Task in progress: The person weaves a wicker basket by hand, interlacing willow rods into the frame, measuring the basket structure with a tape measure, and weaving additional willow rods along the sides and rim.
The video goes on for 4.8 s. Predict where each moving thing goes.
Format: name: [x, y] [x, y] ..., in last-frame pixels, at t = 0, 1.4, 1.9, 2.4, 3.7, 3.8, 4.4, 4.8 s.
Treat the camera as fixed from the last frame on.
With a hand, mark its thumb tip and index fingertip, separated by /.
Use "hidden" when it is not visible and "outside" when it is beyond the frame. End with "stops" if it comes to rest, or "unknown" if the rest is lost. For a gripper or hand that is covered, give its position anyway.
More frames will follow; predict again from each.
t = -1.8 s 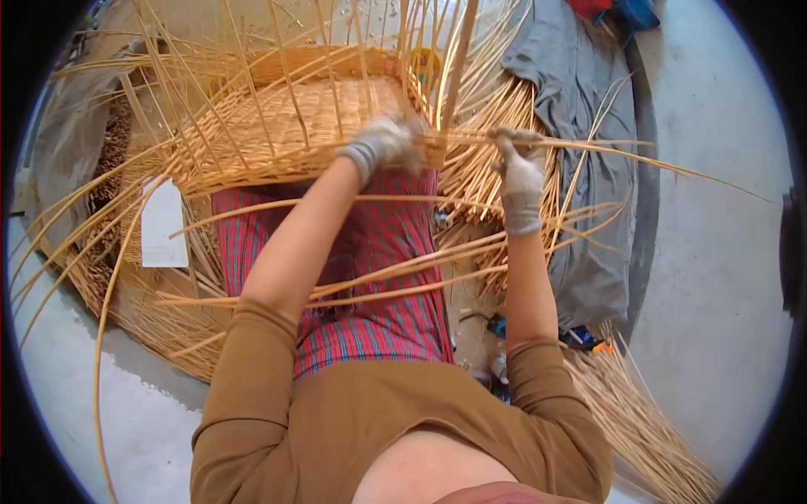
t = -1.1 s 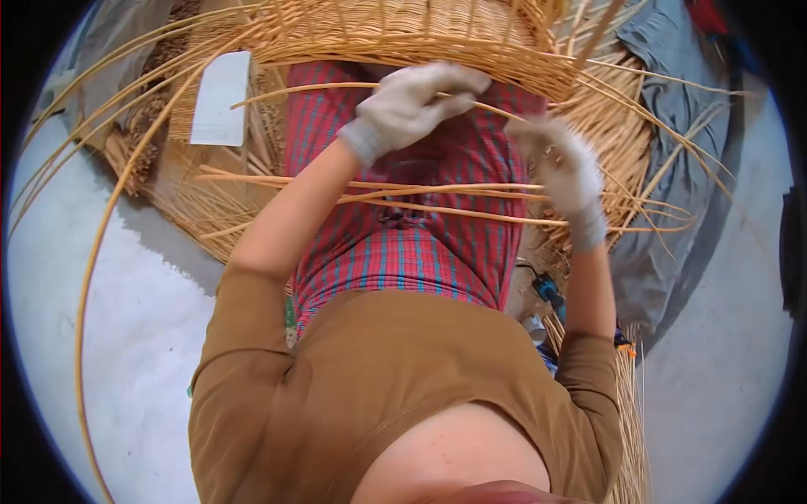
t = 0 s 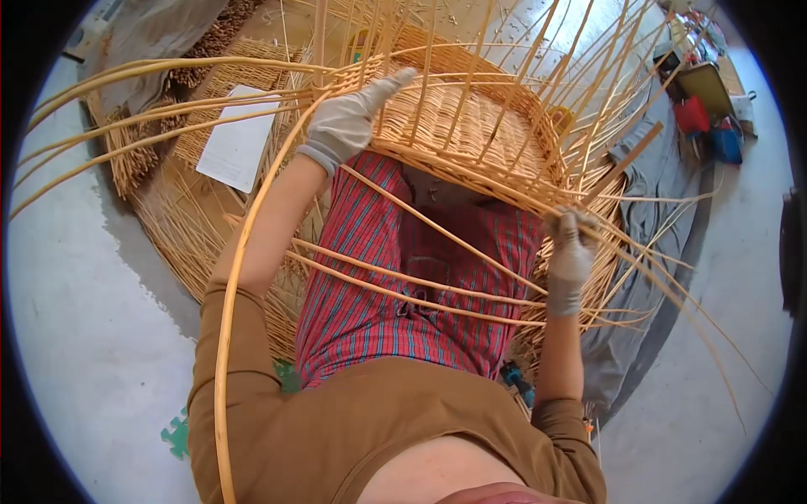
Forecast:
wicker basket: [454, 126] [430, 120] [445, 115] [450, 116] [467, 125] [465, 129] [454, 138] [454, 138]
willow rod: [561, 214] [520, 105] [579, 187] [519, 48] [615, 141] [637, 206] [635, 220] hidden
willow rod: [448, 234] [448, 234] [448, 234] [448, 234] [448, 234] [448, 234] [448, 234] [467, 224]
left hand: [367, 104]/[407, 76] [433, 125]/[423, 138] [441, 127]/[419, 128] [495, 141]/[483, 157] [547, 168]/[532, 176] [550, 176]/[536, 179] [495, 230]/[502, 189] [323, 219]/[330, 212]
right hand: [572, 217]/[574, 215] [533, 78]/[525, 59] [572, 184]/[563, 183] [521, 40]/[543, 22] [615, 116]/[636, 106] [640, 189]/[641, 183] [559, 273]/[557, 262] [563, 300]/[571, 293]

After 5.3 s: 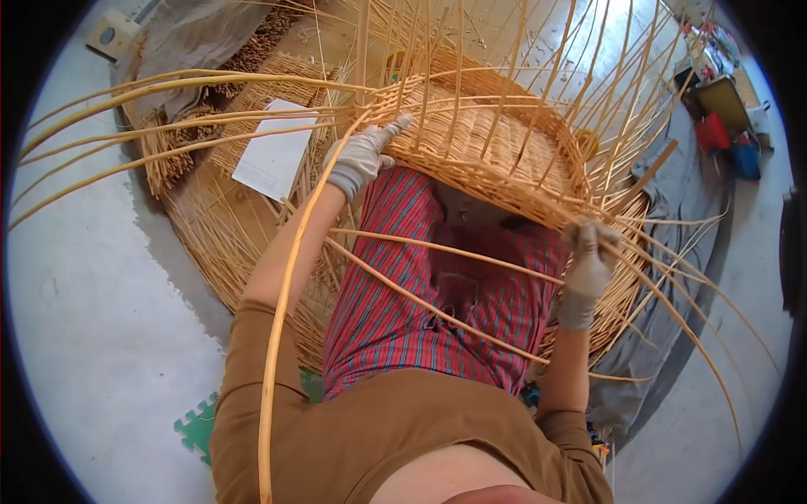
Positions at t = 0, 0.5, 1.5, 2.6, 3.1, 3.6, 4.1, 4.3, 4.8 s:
wicker basket: [485, 139] [477, 134] [464, 140] [468, 137] [467, 139] [478, 132] [471, 128] [473, 136] [492, 141]
willow rod: [580, 227] [559, 226] [538, 109] [551, 199] [600, 187] [632, 235] [556, 58] [607, 215] [644, 245]
left hand: [388, 164]/[401, 120] [392, 146]/[396, 114] [435, 145]/[431, 151] [446, 154]/[422, 151] [443, 134]/[418, 145] [490, 153]/[475, 143] [494, 149]/[481, 164] [511, 160]/[491, 157] [538, 158]/[525, 147]
right hand: [584, 229]/[591, 233] [538, 212]/[545, 217] [534, 88]/[535, 64] [554, 187]/[523, 202] [529, 148]/[503, 170] [580, 207]/[591, 210] [540, 63]/[550, 53] [618, 213]/[589, 212] [607, 219]/[616, 221]

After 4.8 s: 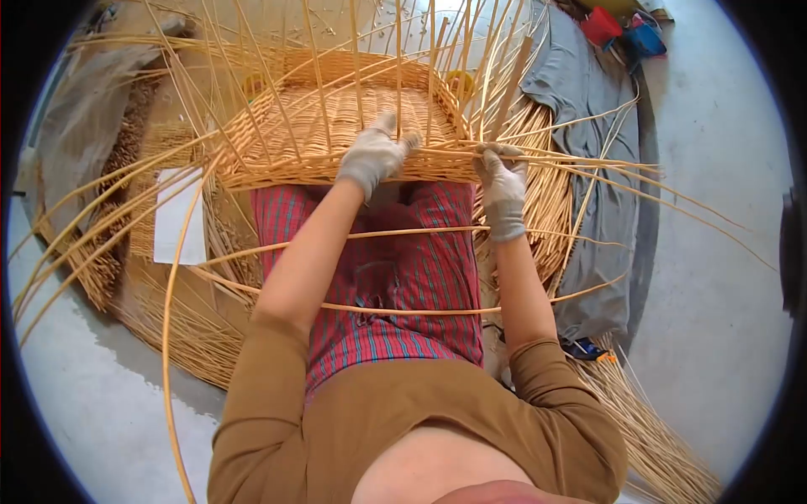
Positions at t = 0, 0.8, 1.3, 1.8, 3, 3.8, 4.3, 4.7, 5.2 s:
wicker basket: [347, 126] [357, 127] [370, 116] [382, 133] [387, 120] [393, 114] [375, 129] [367, 158] [352, 139]
willow rod: [549, 156] [574, 147] [561, 115] [614, 145] [607, 180] hidden hidden hidden hidden
left hand: [392, 122]/[378, 117] [434, 121]/[410, 122] [475, 141]/[466, 151] [477, 144]/[463, 148] [473, 127]/[460, 102] [543, 32]/[530, 34] [252, 144]/[255, 136] [295, 184]/[293, 161] [353, 177]/[357, 121]
right hand: [492, 149]/[502, 147] [526, 154]/[508, 152] [537, 120]/[546, 109] [590, 135]/[587, 128] [523, 102]/[518, 92] [478, 117]/[492, 121] [483, 105]/[501, 115] [492, 109]/[537, 83] [365, 177]/[368, 118]

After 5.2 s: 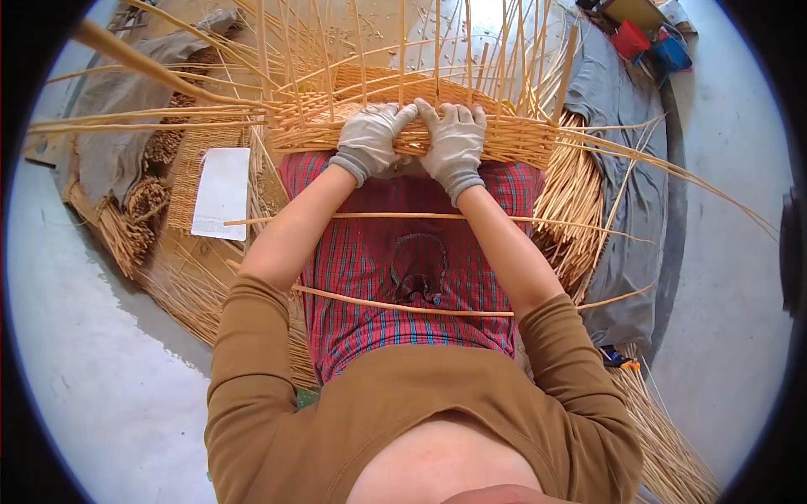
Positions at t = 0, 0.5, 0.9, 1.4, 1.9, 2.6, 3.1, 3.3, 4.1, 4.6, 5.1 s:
wicker basket: [410, 116] [414, 124] [405, 118] [405, 121] [390, 111] [404, 105] [401, 100] [406, 109] [416, 117] [416, 117] [408, 116]
willow rod: [429, 215] [429, 215] [429, 215] [429, 215] [429, 215] [429, 215] [429, 215] [429, 215] [467, 206] [478, 177] [469, 160]
left hand: [406, 154]/[413, 104] [415, 152]/[414, 106] [464, 142]/[474, 104] [461, 169]/[486, 120] [494, 129]/[496, 117] [336, 139]/[328, 105] [324, 121]/[324, 93] [322, 128]/[329, 98] [308, 260]/[307, 249] [273, 154]/[279, 168] [289, 157]/[280, 148]
right hand: [417, 154]/[422, 102] [424, 154]/[425, 109] [460, 82]/[451, 88] [493, 61]/[488, 54] [491, 73]/[486, 84] [361, 141]/[359, 94] [352, 119]/[359, 99] [347, 136]/[352, 98] [519, 270]/[525, 254] [502, 169]/[511, 160] [459, 133]/[477, 123]

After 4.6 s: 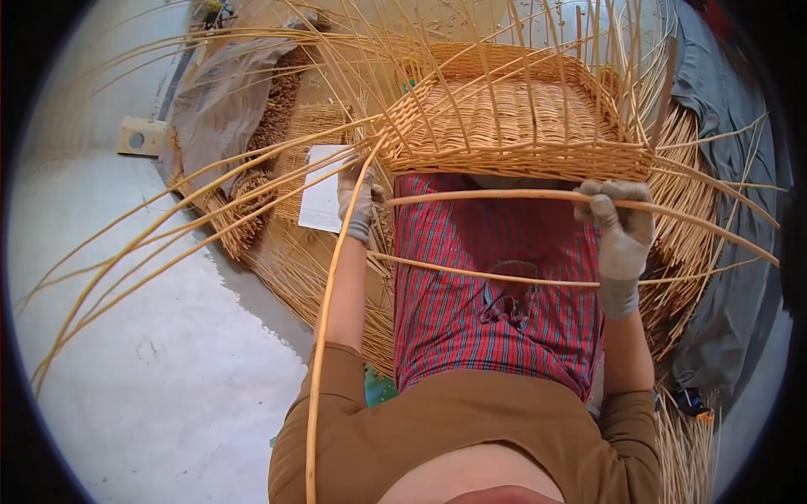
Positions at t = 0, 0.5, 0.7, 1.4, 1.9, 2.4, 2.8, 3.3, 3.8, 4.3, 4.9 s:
wicker basket: [517, 116] [509, 116] [507, 118] [510, 119] [505, 119] [497, 118] [499, 111] [501, 117] [498, 117] [497, 112] [502, 117]
willow rod: [580, 197] [483, 117] [489, 149] [494, 150] [515, 151] [524, 132] [564, 148] [361, 36] [504, 196] [492, 55] [599, 175]
left hand: [366, 163]/[375, 174] [385, 163]/[376, 154] [386, 169]/[372, 152] [383, 161]/[370, 145] [380, 155]/[373, 148] [380, 160]/[375, 149] [429, 149]/[428, 141] [420, 133]/[430, 143] [444, 144]/[430, 157] [486, 140]/[480, 147] [496, 121]/[463, 116]
right hand: [598, 201]/[609, 190] [545, 159]/[565, 146] [554, 186]/[575, 176] [542, 170]/[552, 178] [544, 165]/[554, 174] [545, 140]/[549, 140] [552, 144]/[561, 142] [398, 38]/[390, 21] [512, 194]/[489, 192] [492, 73]/[492, 52] [568, 170]/[556, 168]

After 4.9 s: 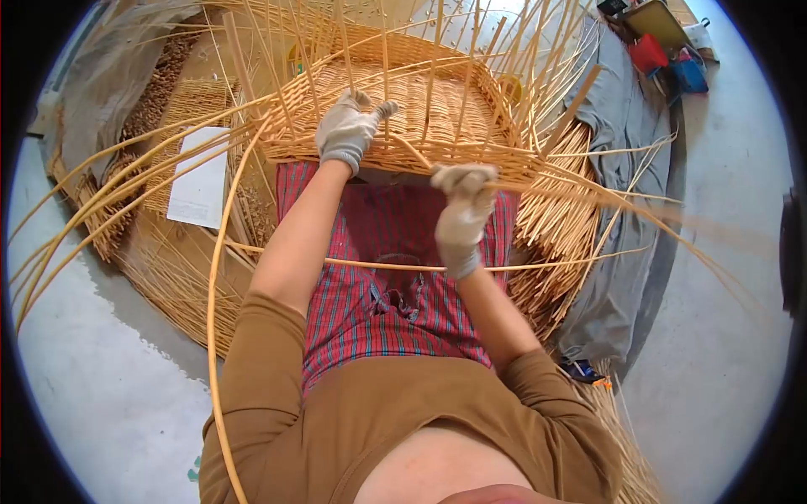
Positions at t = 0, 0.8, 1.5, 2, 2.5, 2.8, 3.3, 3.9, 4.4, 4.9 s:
wicker basket: [397, 111] [398, 110] [408, 108] [413, 115] [403, 108] [403, 108] [403, 108] [403, 108] [409, 117] [412, 110]
willow rod: [517, 186] [580, 157] [564, 79] [625, 218] [625, 197] hidden hidden hidden hidden hidden
willow rod: [422, 268] [422, 268] [422, 268] [422, 268] [446, 180] [378, 361] [309, 397] [312, 393] [325, 395] [354, 352]
left hand: [396, 115]/[360, 106] [453, 134]/[437, 136] [500, 134]/[489, 139] [500, 144]/[491, 142] [256, 220]/[263, 207] [211, 181]/[201, 165] [237, 158]/[247, 153] [238, 152]/[258, 139] [257, 140]/[274, 139] [298, 149]/[276, 136]
right hand: [477, 175]/[463, 171] [558, 145]/[559, 132] [533, 86]/[549, 59] [567, 206]/[566, 200] [438, 236]/[438, 212] [288, 318]/[265, 300] [176, 308]/[178, 296] [199, 300]/[198, 289] [203, 282]/[201, 271] [246, 268]/[248, 253]

